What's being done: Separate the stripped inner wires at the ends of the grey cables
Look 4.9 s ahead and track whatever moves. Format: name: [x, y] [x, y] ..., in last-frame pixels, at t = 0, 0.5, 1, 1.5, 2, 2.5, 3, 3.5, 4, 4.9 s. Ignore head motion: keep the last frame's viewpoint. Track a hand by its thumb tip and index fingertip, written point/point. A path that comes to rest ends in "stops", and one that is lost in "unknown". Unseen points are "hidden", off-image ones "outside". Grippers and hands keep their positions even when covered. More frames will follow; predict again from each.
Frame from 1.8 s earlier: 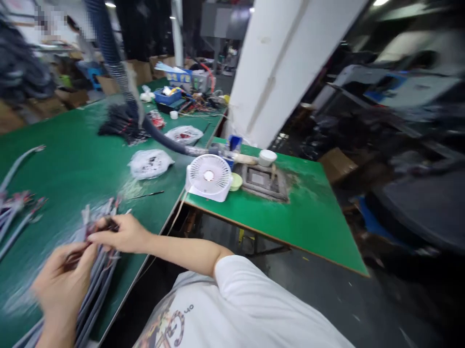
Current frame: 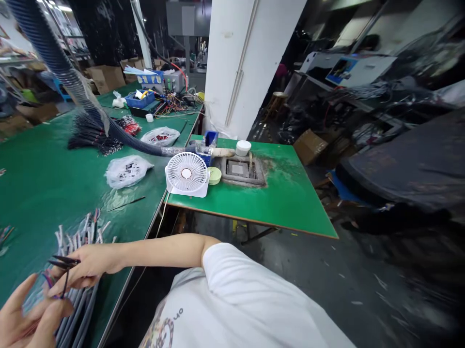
small black snips: [64, 262] [63, 258] [74, 242] [70, 260] [69, 272] [69, 278] [66, 281] [61, 284] [61, 285] [65, 282]
grey cable with stripped wires: [49, 290] [40, 300] [54, 285] [46, 288] [47, 295] [47, 299] [43, 303] [38, 305] [41, 308] [33, 311]
right hand: [48, 306]/[61, 288] [39, 291]/[47, 283] [40, 263]/[50, 262] [40, 284]/[46, 278] [62, 284]/[58, 280] [55, 293]/[53, 289] [51, 298]/[45, 296] [48, 300]/[42, 300] [51, 299]/[47, 301] [52, 302]/[46, 299]

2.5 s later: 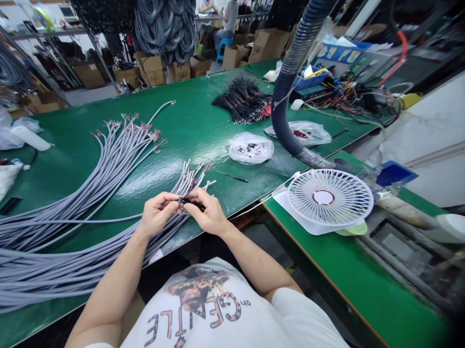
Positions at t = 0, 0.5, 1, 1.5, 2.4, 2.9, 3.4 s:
left hand: [178, 202]/[180, 200] [177, 203]/[179, 203] [175, 205]/[174, 203] [176, 205]/[176, 205] [165, 196]/[165, 188] [185, 193]/[185, 194] [175, 180]/[173, 183]

